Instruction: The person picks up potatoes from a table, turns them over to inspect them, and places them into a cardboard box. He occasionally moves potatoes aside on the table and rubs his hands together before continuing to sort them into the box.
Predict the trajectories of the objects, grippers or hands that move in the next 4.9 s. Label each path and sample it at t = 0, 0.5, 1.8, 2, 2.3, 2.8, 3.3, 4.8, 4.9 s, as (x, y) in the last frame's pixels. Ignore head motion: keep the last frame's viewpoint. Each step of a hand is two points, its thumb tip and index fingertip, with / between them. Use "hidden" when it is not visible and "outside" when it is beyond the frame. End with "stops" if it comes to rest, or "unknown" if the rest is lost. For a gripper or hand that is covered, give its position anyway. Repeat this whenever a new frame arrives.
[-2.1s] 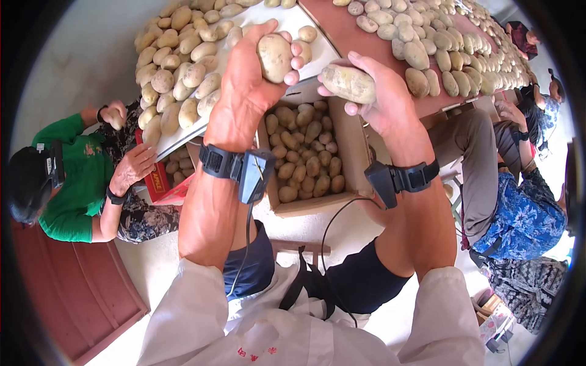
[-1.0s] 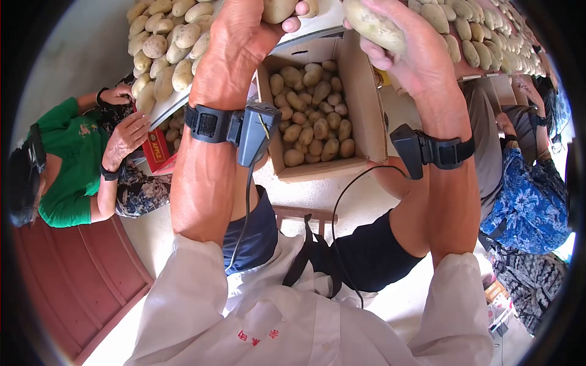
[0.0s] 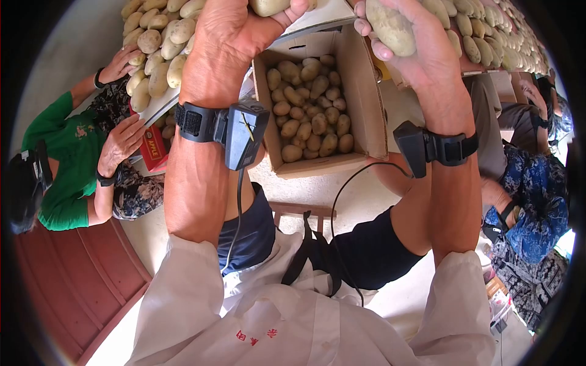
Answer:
oval tan potato: (269, 5) (270, 5) (271, 13) (272, 1) outside outside (295, 36) hidden hidden
long pale speckled potato: (391, 26) (388, 30) (389, 38) (387, 37) (388, 34) (387, 37) (396, 34) hidden hidden
right hand: outside outside outside outside/(362, 9) outside/(369, 7) outside/(357, 8) outside/(384, 9) (358, 22)/(357, 14) (361, 18)/(358, 10)

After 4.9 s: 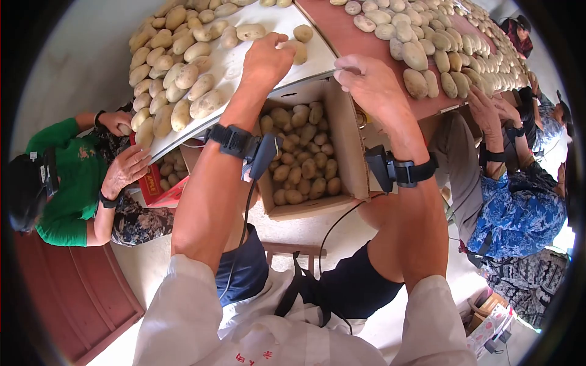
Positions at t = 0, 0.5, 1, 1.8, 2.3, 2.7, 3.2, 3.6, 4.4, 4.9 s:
smooth oval tan potato: (297, 52) (299, 49) (301, 61) (331, 69) (320, 99) (307, 132) hidden hidden hidden hidden
small round tan potato: (303, 33) (303, 33) (303, 33) (303, 33) (303, 33) (303, 33) (303, 33) (303, 33) (301, 44) (297, 112)
left hand: (295, 47)/(283, 38) (309, 60)/(287, 40) (304, 60)/(293, 50) (321, 42)/(326, 67) (277, 31)/(290, 40) (264, 24)/(281, 30) (252, 20)/(270, 26) (199, 27)/(214, 21) (174, 34)/(187, 25) (155, 46)/(164, 36)
right hand: (344, 75)/(343, 65) (357, 73)/(355, 67) (368, 75)/(361, 68) (322, 84)/(325, 57) (319, 99)/(316, 76) (306, 146)/(302, 115) (319, 128)/(319, 108) (333, 73)/(338, 58) (305, 50)/(303, 38) (306, 110)/(304, 105)

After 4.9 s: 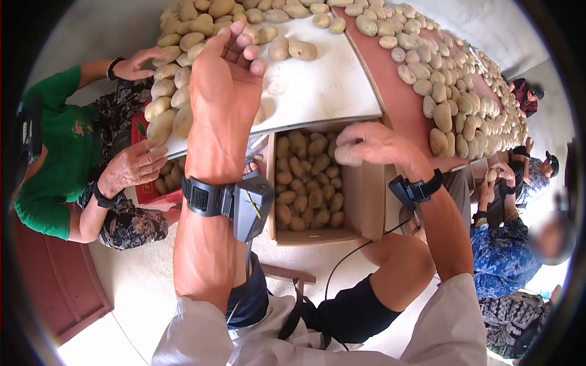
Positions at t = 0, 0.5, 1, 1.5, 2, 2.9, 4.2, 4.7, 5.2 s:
oblong pale potato: (302, 49) (302, 42) (326, 85) (353, 143) (379, 163) (368, 174) hidden hidden hidden
oblong brownish potato: (278, 48) (279, 48) (285, 61) (339, 111) (363, 118) (330, 95) (348, 189) hidden hidden
left hand: (225, 32)/(240, 25) (217, 33)/(236, 29) (223, 30)/(243, 28) (257, 37)/(278, 39) (384, 140)/(378, 112) (344, 71)/(348, 90) (365, 189)/(362, 171) (357, 156)/(350, 148) (355, 153)/(346, 147)
right hand: (348, 152)/(343, 144) (285, 61)/(286, 34) (281, 72)/(284, 51) (337, 109)/(335, 108) (391, 107)/(358, 132) (356, 163)/(353, 161) (403, 129)/(391, 119) (400, 132)/(390, 124) (389, 130)/(382, 123)

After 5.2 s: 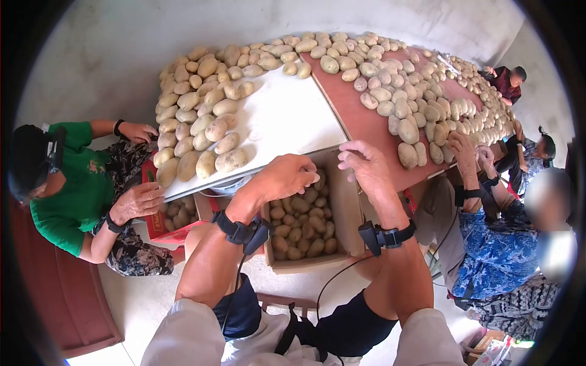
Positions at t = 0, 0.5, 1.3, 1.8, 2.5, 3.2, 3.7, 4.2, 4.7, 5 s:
long greenish potato: (330, 64) (330, 64) (330, 66) (317, 76) (275, 114) (277, 110) stops
large round tan potato: hidden hidden hidden hidden (277, 102) (264, 95) stops
small yellowish potato: (289, 69) (289, 69) (289, 69) (289, 69) (289, 69) (284, 67) (282, 91) stops
oval yellow-tan potato: hidden (305, 46) (305, 46) (305, 46) (305, 46) (305, 46) (305, 46) (301, 43) (284, 77) (284, 77)
pale oval potato: hidden (317, 51) (317, 51) (317, 51) (317, 51) (317, 51) (312, 51) (306, 50) (298, 50) (272, 59)
pale yellow oval potato: hidden hidden (330, 52) (330, 52) (330, 52) (330, 52) (328, 55) (326, 59) (325, 62) (333, 65)
left hand: (316, 178)/(311, 175) (310, 179)/(307, 173) (310, 150)/(307, 146) (312, 144)/(310, 137) (287, 138)/(280, 130) (280, 134)/(273, 127) (281, 137)/(275, 130) (281, 147)/(277, 137) stops
right hand: (344, 153)/(341, 148) (324, 119)/(326, 114) (327, 60)/(343, 54) (315, 78)/(322, 66) (279, 123)/(269, 96) (280, 72)/(286, 63) (294, 50)/(298, 42) (306, 46)/(311, 36) (322, 34)/(331, 33) (318, 44)/(332, 38)

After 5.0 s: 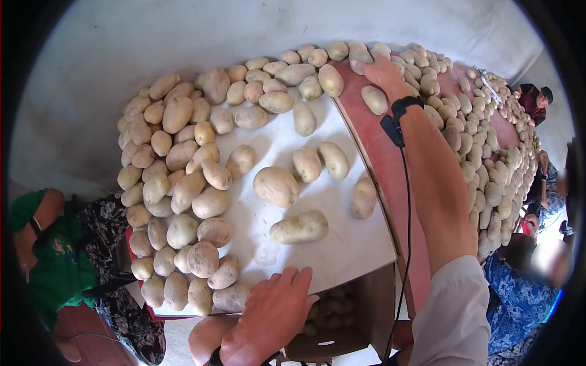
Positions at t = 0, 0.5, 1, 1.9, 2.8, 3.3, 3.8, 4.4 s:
oblong tan potato: (363, 198) (363, 198) (363, 198) (366, 220) (361, 233) (347, 236) (343, 235) (341, 237)
pale yellow oval potato: (375, 100) (375, 100) (383, 133) (393, 230) (393, 237) stops
large greyish potato: (360, 58) (358, 65) (332, 125) (341, 154) stops
pale beige potato: hidden hidden hidden (426, 207) (415, 223) (413, 233) (419, 273) hidden
left hand: (313, 300)/(306, 274) (305, 298)/(298, 270) (310, 274)/(301, 243) (374, 251)/(375, 221) (367, 261)/(370, 230) (355, 260)/(356, 231) (353, 263)/(349, 233) (353, 262)/(345, 236)
right hand: (355, 63)/(373, 54) (355, 70)/(370, 62) (339, 149)/(349, 121) (392, 237)/(409, 207) (400, 245)/(424, 210) (399, 254)/(413, 222) (419, 289)/(417, 259) (404, 251)/(408, 228)

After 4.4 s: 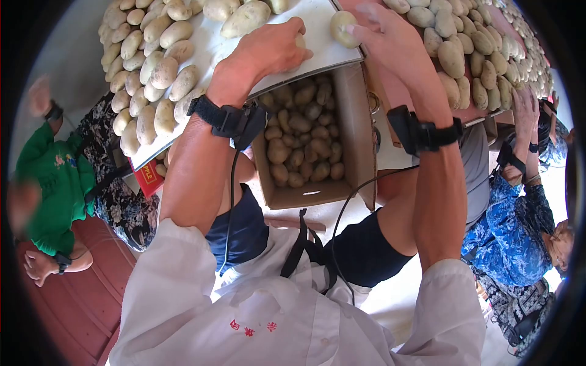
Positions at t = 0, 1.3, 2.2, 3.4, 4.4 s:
large round tan potato: (221, 7) (221, 7) (221, 7) (221, 7) (252, 35)
pale yellow oval potato: (345, 28) (355, 17) hidden hidden hidden
left hand: (306, 52)/(297, 31) outside (258, 18)/(238, 1) (278, 38)/(276, 37) (263, 44)/(245, 21)
right hand: (351, 23)/(358, 13) outside (321, 59)/(313, 57) (339, 32)/(332, 38) (339, 38)/(331, 41)

